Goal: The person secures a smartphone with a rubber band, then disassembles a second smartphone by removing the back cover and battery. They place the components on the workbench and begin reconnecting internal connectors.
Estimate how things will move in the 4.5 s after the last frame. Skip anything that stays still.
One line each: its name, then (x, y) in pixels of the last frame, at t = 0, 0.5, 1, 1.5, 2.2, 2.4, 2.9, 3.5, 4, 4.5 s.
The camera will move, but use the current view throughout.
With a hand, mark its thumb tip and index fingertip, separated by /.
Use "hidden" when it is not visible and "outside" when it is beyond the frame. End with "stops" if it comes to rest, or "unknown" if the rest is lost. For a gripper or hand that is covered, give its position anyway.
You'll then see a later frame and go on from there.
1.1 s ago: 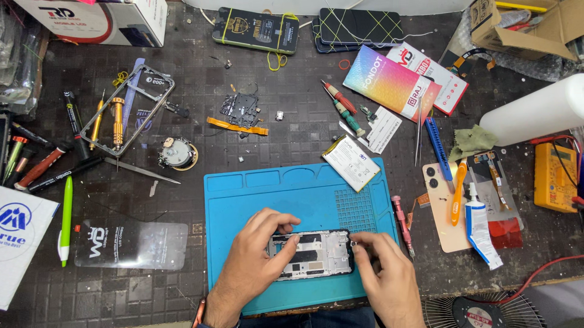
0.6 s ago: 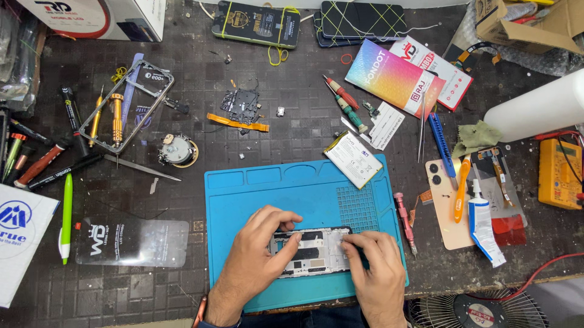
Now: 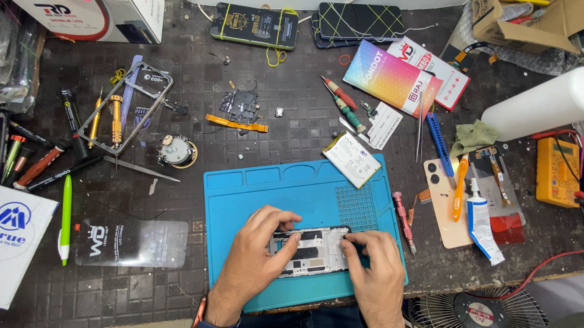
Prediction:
right hand: (345, 244)/(352, 236) (343, 245)/(351, 239) (344, 243)/(350, 235) (341, 248)/(346, 233) (346, 243)/(350, 231) (346, 242)/(351, 232) (344, 246)/(352, 231) (347, 266)/(348, 250) (321, 275)/(357, 242) (306, 275)/(342, 219)

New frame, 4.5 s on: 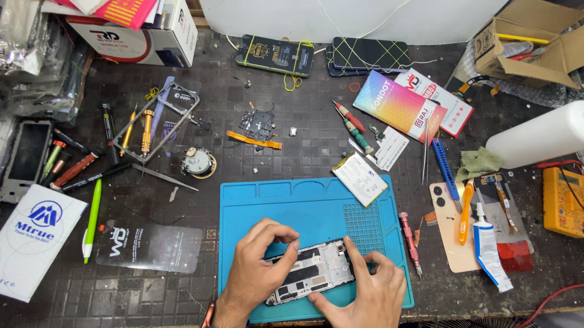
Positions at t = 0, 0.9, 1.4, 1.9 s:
left hand: (296, 245)/(293, 236) (284, 236)/(280, 219) (254, 175)/(247, 162) (258, 180)/(253, 175)
right hand: (310, 295)/(348, 238) (326, 289)/(360, 248) (377, 284)/(358, 261) (365, 280)/(355, 260)

